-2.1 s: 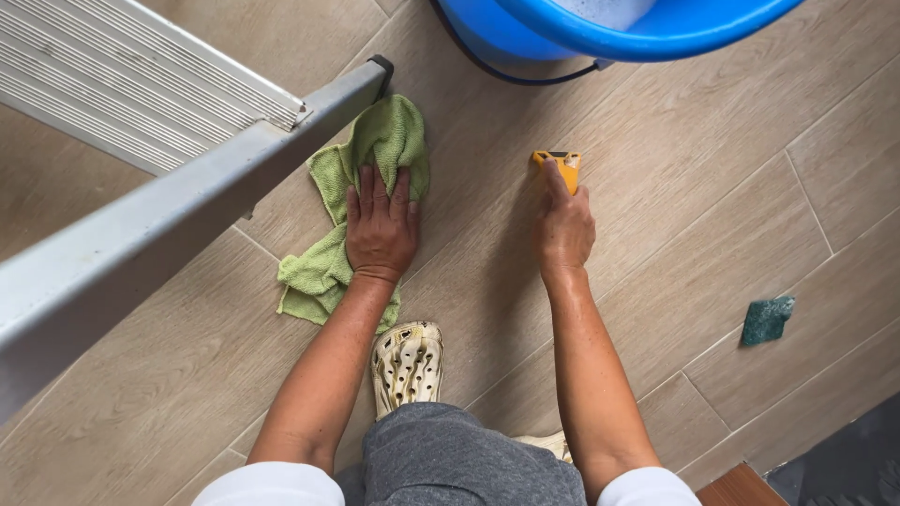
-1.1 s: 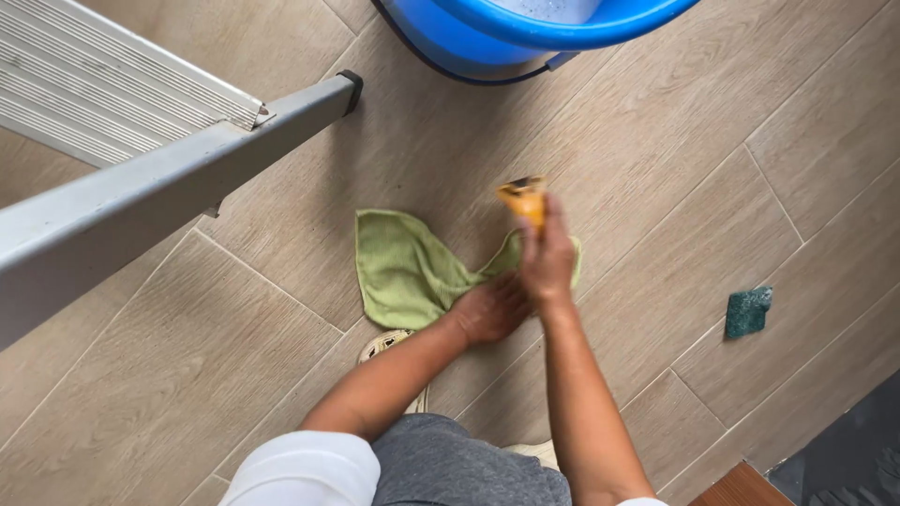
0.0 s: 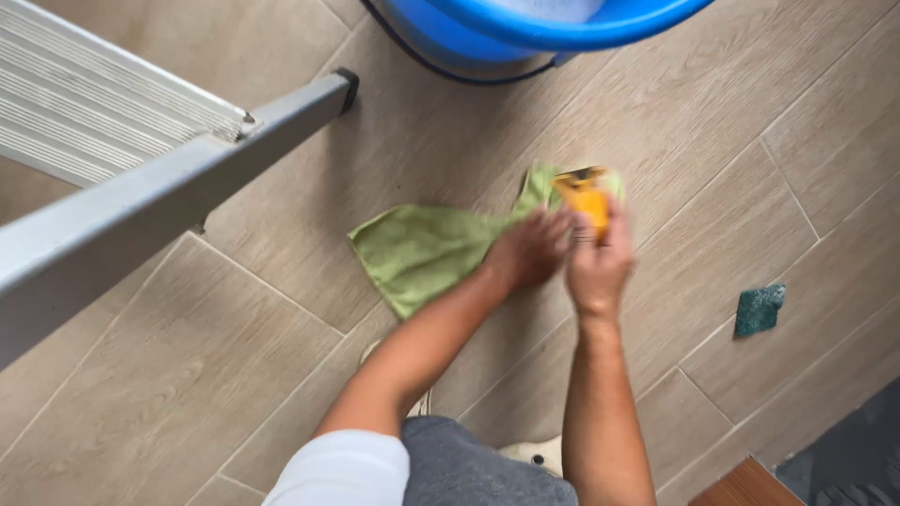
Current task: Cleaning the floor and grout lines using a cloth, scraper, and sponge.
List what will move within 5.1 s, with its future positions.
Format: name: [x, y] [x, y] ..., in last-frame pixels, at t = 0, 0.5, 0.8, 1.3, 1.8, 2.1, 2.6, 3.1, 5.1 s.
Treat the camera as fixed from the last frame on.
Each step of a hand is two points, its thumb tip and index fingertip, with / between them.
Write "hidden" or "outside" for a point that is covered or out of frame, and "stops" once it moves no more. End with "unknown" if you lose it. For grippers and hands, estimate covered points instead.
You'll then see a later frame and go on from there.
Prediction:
green cloth: [471, 239] [395, 198] [389, 196] [390, 196] [388, 195] [388, 195] [387, 195] [389, 194] [365, 235]
yellow scraper: [588, 208] [622, 188] [600, 104] [592, 99] [581, 104] [585, 103] [585, 106] [583, 111] hidden
left hand: [557, 258]/[564, 235] [454, 171]/[441, 132] [446, 172]/[434, 135] [446, 172]/[434, 135] [444, 172]/[434, 135] [444, 171]/[433, 135] [444, 172]/[432, 135] [444, 172]/[432, 134] [430, 188]/[419, 168]
right hand: [583, 212]/[603, 191] [630, 190]/[632, 166] [561, 94]/[575, 104] [552, 94]/[567, 106] stops

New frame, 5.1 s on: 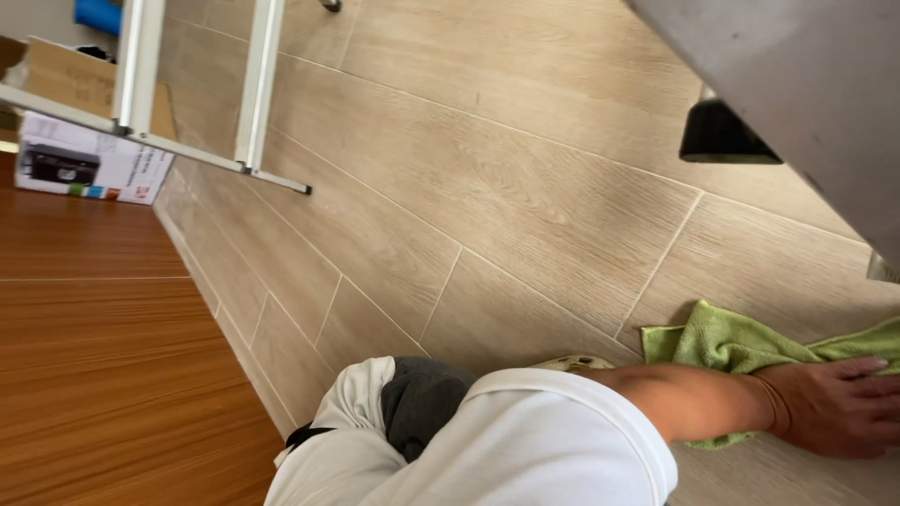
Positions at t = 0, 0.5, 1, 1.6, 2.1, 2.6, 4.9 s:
green cloth: [759, 358] [786, 367] [813, 377] outside outside [807, 503] hidden

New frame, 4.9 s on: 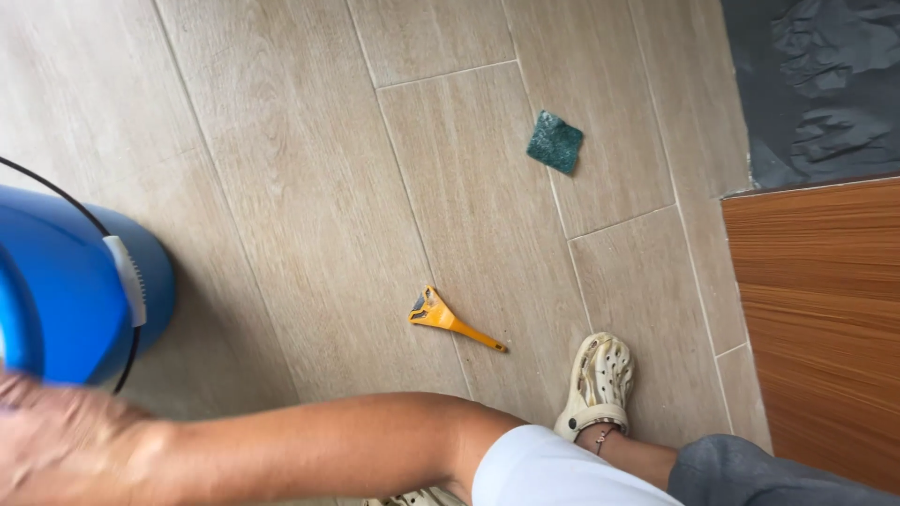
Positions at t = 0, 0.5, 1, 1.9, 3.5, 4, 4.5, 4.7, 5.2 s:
green cloth: hidden [116, 336] [296, 327] [129, 376] [101, 446] [151, 412] [148, 437] [156, 406] [145, 423]
blue bucket: hidden [28, 387] [171, 417] [207, 363] stops
left hand: [77, 405]/[77, 379] [165, 368]/[162, 342] [291, 379]/[285, 318] [1, 477]/[21, 447] unknown

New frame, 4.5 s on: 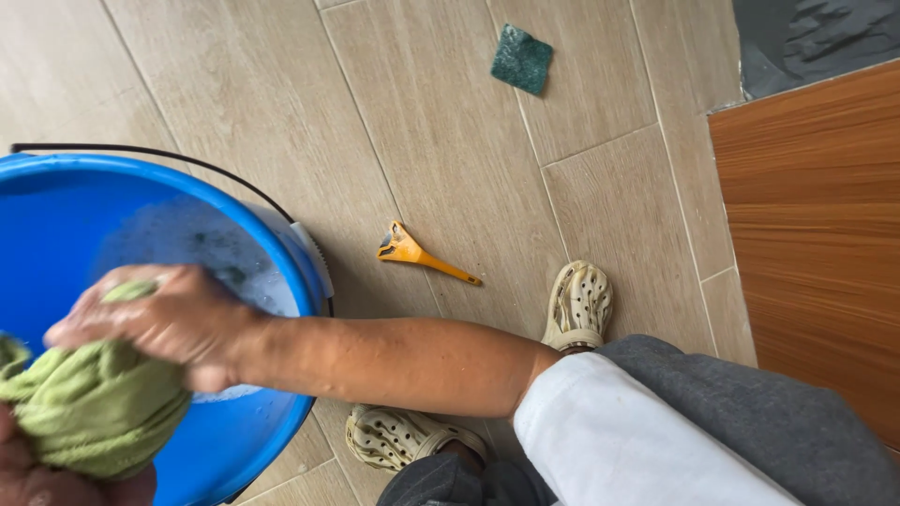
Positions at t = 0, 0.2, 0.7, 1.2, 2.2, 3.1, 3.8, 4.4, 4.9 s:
green cloth: [98, 396] [83, 364] [57, 378] outside hidden hidden [31, 399] [553, 335] [563, 316]
dark green scouring pad: [522, 59] [522, 59] [522, 59] [522, 59] [522, 59] [522, 59] [522, 59] [600, 202] [618, 111]
left hand: outside [87, 431]/outside outside outside/[56, 301] [233, 301]/[252, 278] [229, 288]/[249, 265] outside [571, 343]/[537, 294] [546, 314]/[554, 290]
right hand: [57, 349]/[83, 349] [113, 256]/[87, 291] [84, 274]/[109, 266] outside [271, 404]/[270, 394] [277, 417]/[286, 409] [551, 84]/[554, 36] [586, 237]/[580, 207] [600, 136]/[597, 118]

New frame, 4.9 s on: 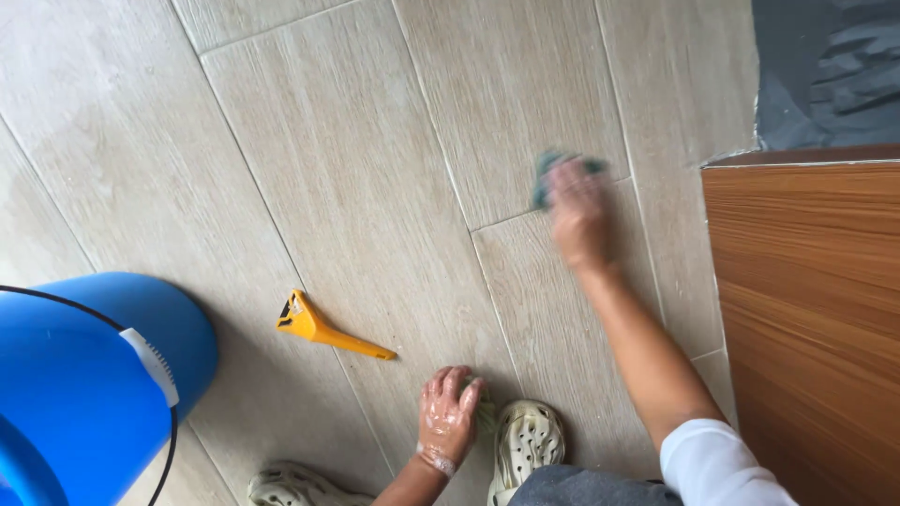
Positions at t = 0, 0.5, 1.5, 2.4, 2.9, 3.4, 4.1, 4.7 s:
green cloth: [481, 412] [481, 417] [485, 414] [477, 384] [482, 372] [492, 370] stops
dark green scouring pad: [567, 179] [534, 121] [608, 131] [610, 83] [630, 81] [535, 86] [516, 50] [544, 261]
left hand: [465, 405]/[475, 380] [470, 390]/[467, 380] [478, 395]/[474, 383] [472, 348]/[465, 329] [474, 341]/[466, 325] [487, 335]/[479, 318] stops
right hand: [550, 202]/[548, 182] [517, 150]/[512, 140] [597, 137]/[591, 128] [598, 94]/[586, 73] [620, 100]/[596, 84] [528, 107]/[504, 96] [508, 63]/[481, 59] [550, 267]/[518, 262]

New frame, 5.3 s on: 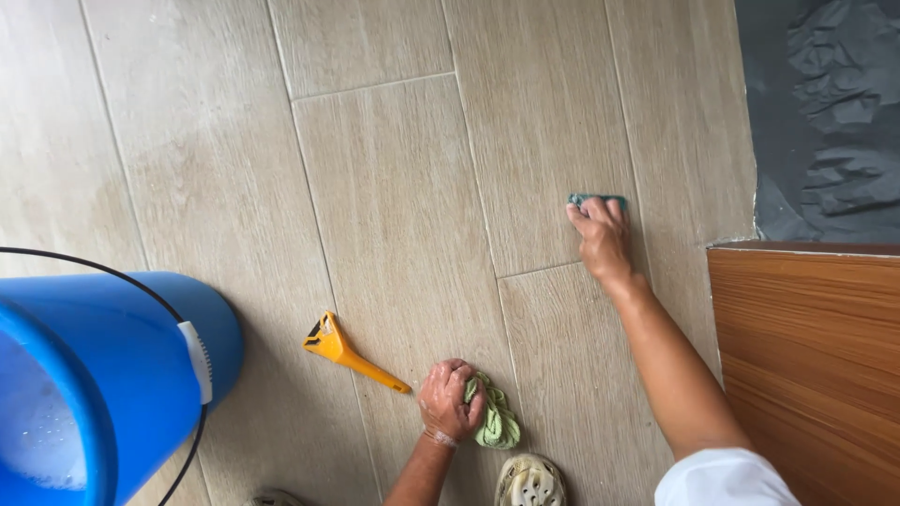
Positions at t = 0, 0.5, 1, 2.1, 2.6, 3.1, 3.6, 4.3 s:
yellow scraper: [347, 354] [347, 354] [347, 354] [516, 206] [612, 198] [611, 195] [614, 191] [642, 235]
dark green scouring pad: [598, 208] [593, 167] [592, 178] [586, 347] stops
right hand: [586, 217]/[566, 202] [579, 198]/[561, 187] [586, 201]/[563, 190] [523, 228]/[522, 211] [585, 183]/[600, 196] [576, 180]/[595, 195] [581, 180]/[598, 194] [603, 229]/[624, 238]

